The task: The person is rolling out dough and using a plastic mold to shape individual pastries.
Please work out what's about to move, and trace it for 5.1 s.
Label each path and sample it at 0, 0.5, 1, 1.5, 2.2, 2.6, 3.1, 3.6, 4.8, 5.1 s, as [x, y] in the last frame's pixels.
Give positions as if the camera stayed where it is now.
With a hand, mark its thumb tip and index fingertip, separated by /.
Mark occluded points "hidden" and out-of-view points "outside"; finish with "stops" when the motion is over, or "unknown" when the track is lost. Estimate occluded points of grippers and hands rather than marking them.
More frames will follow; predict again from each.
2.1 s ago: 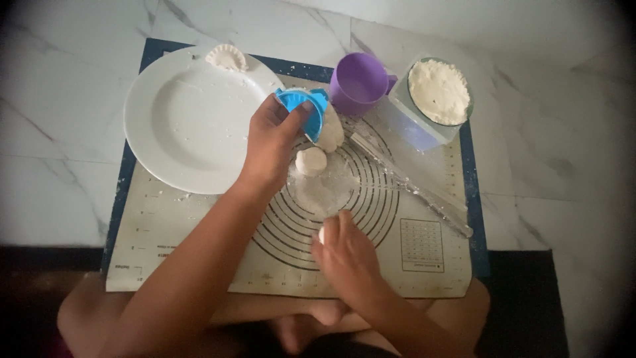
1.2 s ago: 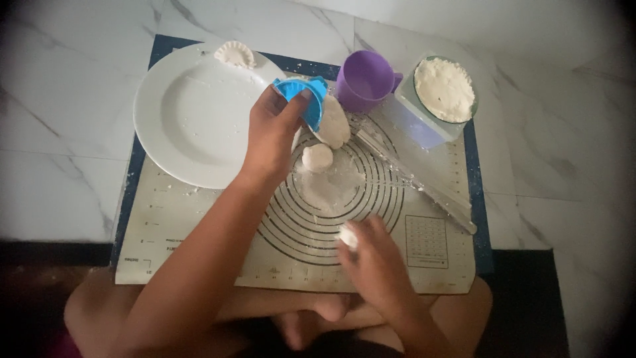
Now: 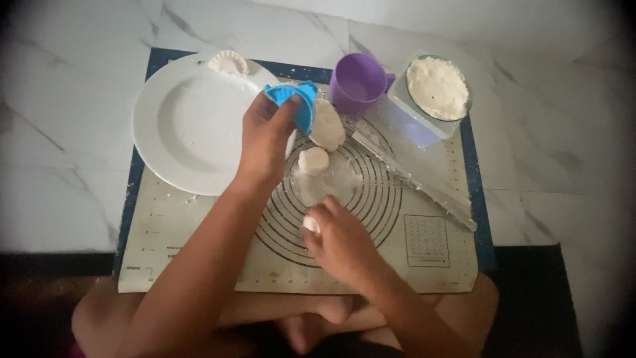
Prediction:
blue plastic dumpling mold: [294, 102] [289, 99] [286, 98] [292, 101] [302, 110] [314, 126] [307, 114] [306, 115] [308, 115] [311, 115]
small ball of dough scraps: [312, 224] [362, 184] [365, 160] [370, 171] [368, 164] [373, 167] [374, 159] [364, 145] [379, 166] [365, 148]
crimped half-moon pastry: hidden hidden hidden hidden [309, 106] [320, 121] [314, 109] stops
left hand: [301, 96]/[297, 95] [297, 90]/[294, 86] [293, 91]/[286, 84] [297, 97]/[292, 91] [294, 108]/[303, 105] [311, 130]/[314, 124] [308, 116]/[309, 110] [305, 112]/[307, 106] [309, 114]/[311, 108] [310, 117]/[311, 112]
right hand: [306, 228]/[309, 218] [359, 181]/[354, 171] [359, 128]/[355, 146] [367, 125]/[376, 169] [363, 133]/[360, 154] [371, 124]/[373, 155] [369, 126]/[367, 156] [366, 122]/[351, 123] [383, 119]/[383, 161] [366, 124]/[362, 131]

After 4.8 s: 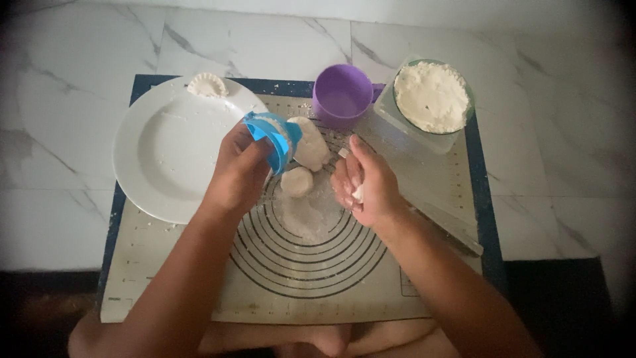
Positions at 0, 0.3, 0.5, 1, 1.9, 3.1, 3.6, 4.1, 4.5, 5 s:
blue plastic dumpling mold: [272, 139] [274, 140] [273, 140] [277, 147] [326, 149] [315, 144] [322, 155] [325, 158] stops
small ball of dough scraps: [357, 189] [342, 168] [358, 162] [327, 183] stops
crimped half-moon pastry: [279, 131] [281, 135] [280, 134] [283, 143] [332, 144] [333, 142] [341, 150] stops
left hand: [270, 140]/[278, 130] [271, 143]/[276, 136] [270, 140]/[276, 132] [269, 155]/[281, 141] [321, 190]/[314, 162] [304, 162]/[304, 153] [315, 176]/[314, 166] [310, 184]/[314, 167] [315, 186]/[316, 167] [321, 187]/[318, 168]
right hand: [360, 137]/[360, 183] [344, 142]/[339, 149] [355, 134]/[350, 140] [320, 193]/[319, 178] [331, 165]/[337, 146] [329, 158]/[343, 122] [328, 160]/[342, 130] [333, 161]/[345, 137] [336, 163]/[345, 136] [339, 157]/[346, 136]

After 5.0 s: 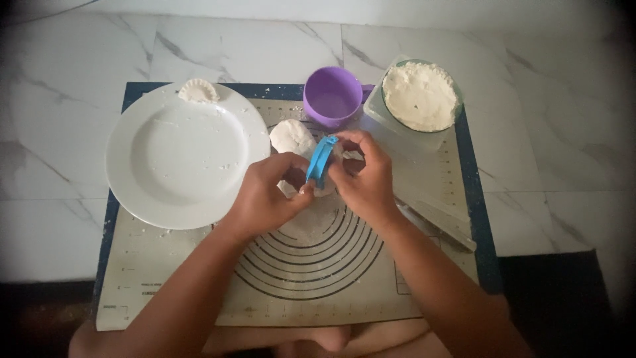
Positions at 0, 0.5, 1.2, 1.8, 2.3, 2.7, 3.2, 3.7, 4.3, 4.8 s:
blue plastic dumpling mold: [321, 161] [320, 160] [317, 154] [277, 122] [211, 92] [95, 91] [6, 96] outside [7, 102] [220, 114]
crimped half-moon pastry: [336, 155] [336, 153] [336, 148] [341, 139] [335, 151] [318, 167] [192, 85] hidden hidden [192, 93]
left hand: [313, 189]/[310, 170] [315, 189]/[312, 170] [314, 183]/[305, 170] [275, 153]/[264, 146] [204, 117]/[198, 119] [91, 113]/[90, 113] [8, 118]/[13, 116] [1, 131]/[5, 124] [10, 129]/[18, 124] [184, 126]/[194, 120]
right hand: [330, 159]/[337, 138] [328, 155]/[333, 138] [324, 160]/[333, 129] [348, 152]/[348, 115] [338, 151]/[332, 129] [311, 176]/[314, 143] [188, 108]/[178, 84] [164, 88]/[142, 93] [157, 87]/[134, 85] [354, 159]/[345, 151]

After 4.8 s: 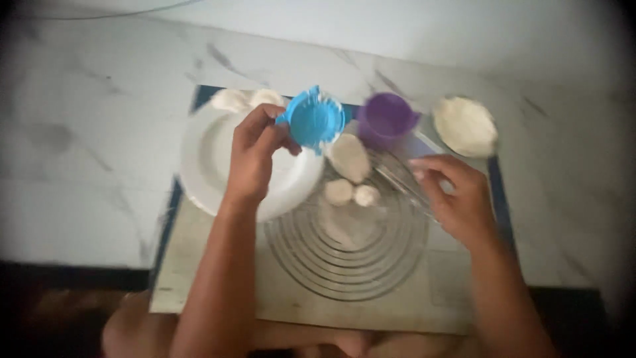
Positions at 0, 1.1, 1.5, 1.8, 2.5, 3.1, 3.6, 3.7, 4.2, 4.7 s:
blue plastic dumpling mold: [315, 120] [350, 151] [365, 148] [366, 144] [376, 151] [370, 142] stops
translucent plastic knife: hidden [475, 217] [462, 184] [410, 143] [399, 150] [402, 155] [398, 154] [395, 155] [394, 160] [401, 155]
left hand: [285, 127]/[290, 123] [322, 129]/[336, 144] [335, 142]/[347, 149] [343, 155]/[348, 142] [361, 177]/[361, 138] [357, 168]/[353, 127] stops
right hand: [418, 173]/[412, 165] [455, 222]/[457, 213] [460, 204]/[465, 194] [391, 153]/[399, 137] [384, 167]/[380, 148] [382, 166]/[377, 149] stops

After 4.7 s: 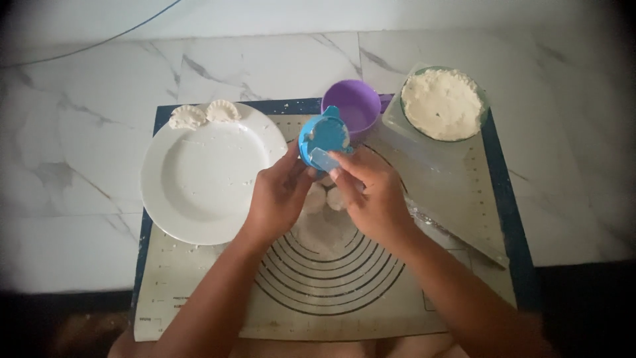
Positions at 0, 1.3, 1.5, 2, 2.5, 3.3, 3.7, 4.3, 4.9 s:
blue plastic dumpling mold: [324, 141] [314, 133] [314, 132] [315, 135] [316, 152] [274, 154] [265, 147] [288, 158] [295, 168]
translucent plastic knife: [333, 165] [341, 158] [341, 159] [336, 163] [354, 145] [334, 183] [386, 189] [351, 157] [321, 165]
left hand: [313, 174]/[305, 132] [309, 168]/[294, 125] [308, 165]/[293, 125] [304, 165]/[298, 128] [285, 158]/[301, 139] [257, 138]/[257, 130] [244, 134]/[244, 126] [279, 151]/[273, 138] [303, 172]/[292, 157]
right hand: [333, 173]/[327, 154] [344, 168]/[341, 146] [344, 168]/[340, 150] [343, 177]/[334, 164] [358, 151]/[350, 131] [346, 186]/[340, 181] [327, 200]/[319, 194] [359, 162]/[348, 152] [328, 171]/[320, 161]

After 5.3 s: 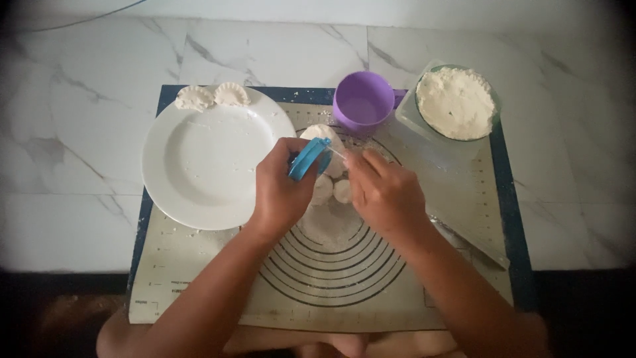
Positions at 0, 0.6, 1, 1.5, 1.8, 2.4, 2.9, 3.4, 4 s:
blue plastic dumpling mold: [310, 159] [308, 163] [313, 158] [314, 153] [312, 157] [309, 153] [301, 149] [307, 154] [309, 155]
translucent plastic knife: [341, 155] [340, 167] [348, 153] [345, 142] [342, 143] [343, 151] [342, 155] [343, 151] [343, 150]
left hand: [316, 167]/[310, 146] [315, 163]/[307, 152] [325, 162]/[313, 145] [315, 164]/[307, 146] [314, 164]/[305, 157] [312, 158]/[296, 156] [304, 149]/[286, 152] [306, 148]/[292, 152] [309, 151]/[294, 156]
right hand: [349, 159]/[344, 154] [346, 167]/[343, 169] [355, 162]/[351, 166] [361, 157]/[353, 145] [353, 162]/[346, 157] [355, 167]/[344, 155] [356, 163]/[346, 147] stops

